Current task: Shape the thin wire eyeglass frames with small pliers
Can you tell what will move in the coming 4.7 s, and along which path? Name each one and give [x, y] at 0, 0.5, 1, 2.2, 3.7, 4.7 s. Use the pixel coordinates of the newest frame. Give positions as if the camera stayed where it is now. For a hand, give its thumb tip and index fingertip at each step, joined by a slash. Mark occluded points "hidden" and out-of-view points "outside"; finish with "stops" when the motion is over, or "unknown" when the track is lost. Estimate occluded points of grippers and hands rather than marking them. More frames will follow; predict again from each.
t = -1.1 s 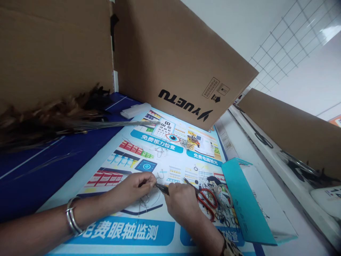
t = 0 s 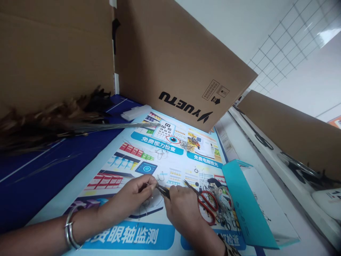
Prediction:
small yellow-handled pliers: [167, 193] [166, 193] [166, 193] [170, 190] [172, 188] [168, 191]
right hand: [167, 196]/[171, 197] [165, 196]/[169, 196] [167, 195]/[169, 196] [165, 190]/[171, 196] [175, 189]/[178, 191] [170, 194]/[172, 194]

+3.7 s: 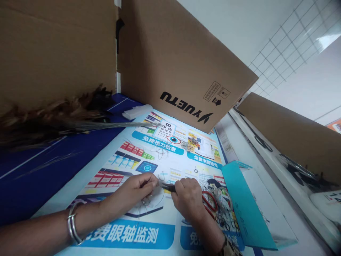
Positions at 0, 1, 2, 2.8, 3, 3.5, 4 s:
small yellow-handled pliers: [172, 188] [168, 191] [170, 189] [167, 192] [166, 192] [174, 190] [183, 180]
thin wire eyeglass frame: [153, 191] [152, 192] [153, 188] [150, 184] [151, 185] [155, 190] [155, 190]
left hand: [158, 182]/[155, 189] [156, 186]/[155, 192] [156, 181]/[153, 187] [154, 169]/[153, 175] [156, 169]/[155, 178] [160, 178]/[153, 189] [159, 176]/[153, 186]
right hand: [176, 189]/[178, 191] [171, 194]/[173, 194] [167, 190]/[172, 193] [154, 192]/[165, 192] [154, 194]/[165, 192] [165, 190]/[172, 191] [177, 181]/[173, 176]

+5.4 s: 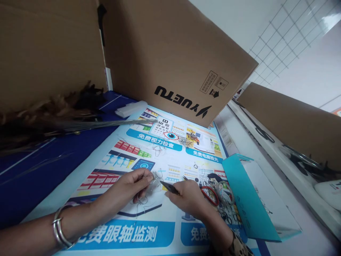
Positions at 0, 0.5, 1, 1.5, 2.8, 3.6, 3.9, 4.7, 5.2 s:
thin wire eyeglass frame: [152, 186] [151, 188] [150, 187] [153, 192] [156, 189] [159, 187] [157, 191] stops
left hand: [155, 175]/[150, 184] [158, 183]/[157, 186] [155, 176]/[150, 182] [159, 184]/[152, 189] [159, 181]/[157, 185] [163, 181]/[157, 188] [163, 185]/[156, 192] [161, 185]/[157, 192] [160, 185]/[156, 192]
right hand: [168, 193]/[176, 198] [167, 194]/[176, 200] [162, 194]/[171, 200] [160, 192]/[167, 200] [165, 189]/[164, 195] [170, 188]/[177, 191] [167, 195]/[175, 198] [170, 199]/[178, 201] [171, 199]/[179, 202]

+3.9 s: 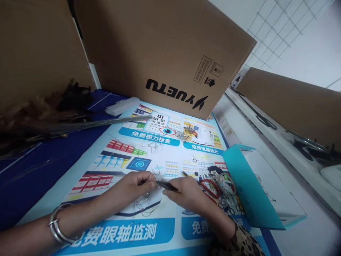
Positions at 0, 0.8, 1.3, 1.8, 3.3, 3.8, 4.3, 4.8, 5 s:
left hand: [158, 183]/[152, 190] [156, 182]/[153, 189] [155, 183]/[152, 190] [156, 178]/[151, 186] [151, 176]/[148, 182] [151, 177]/[149, 182] [150, 179]/[150, 185] [154, 175]/[150, 183] [154, 175]/[151, 183]
right hand: [165, 192]/[174, 194] [168, 196]/[176, 197] [169, 195]/[178, 197] [168, 192]/[175, 196] [166, 182]/[176, 181] [164, 186]/[175, 182] [163, 187]/[174, 183] stops

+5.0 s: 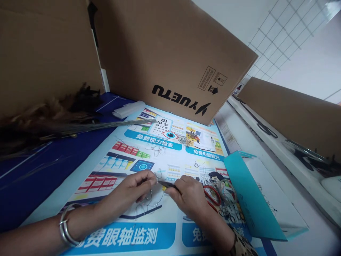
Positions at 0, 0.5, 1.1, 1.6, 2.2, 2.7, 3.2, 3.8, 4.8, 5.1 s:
small yellow-handled pliers: [170, 186] [171, 185] [171, 186] [169, 188] [170, 188] [170, 187] [171, 187] [169, 188] [168, 190] [166, 192]
right hand: [167, 189]/[176, 190] [167, 189]/[176, 190] [167, 189]/[175, 192] [166, 192]/[175, 194] [165, 193]/[177, 190] [165, 192]/[176, 192] [166, 191]/[176, 191] [165, 192]/[175, 191] [164, 193]/[173, 195] [163, 195]/[172, 196]

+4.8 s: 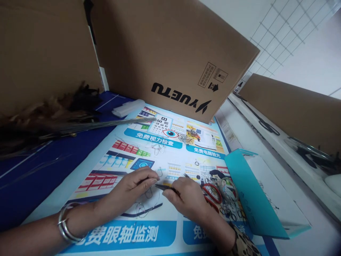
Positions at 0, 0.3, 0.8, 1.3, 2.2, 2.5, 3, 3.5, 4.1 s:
small yellow-handled pliers: [168, 188] [167, 190] [166, 191] [166, 191] [164, 196] [162, 198] [167, 189] [169, 189] [171, 189]
thin wire eyeglass frame: [151, 191] [150, 192] [147, 195] [148, 194] [144, 199] [143, 201] [144, 184] [150, 182] [133, 165]
left hand: [155, 178]/[160, 181] [156, 179]/[160, 184] [155, 183]/[157, 189] [155, 182]/[158, 187] [155, 184]/[154, 192] [156, 187]/[153, 195] [151, 170]/[152, 173] [153, 173]/[156, 179] [130, 144]/[139, 151]
right hand: [165, 191]/[173, 193] [163, 193]/[172, 194] [162, 196]/[170, 195] [161, 195]/[170, 193] [159, 201]/[168, 200] [159, 204]/[168, 203] [163, 193]/[171, 191] [157, 189]/[160, 179] [148, 159]/[146, 166]

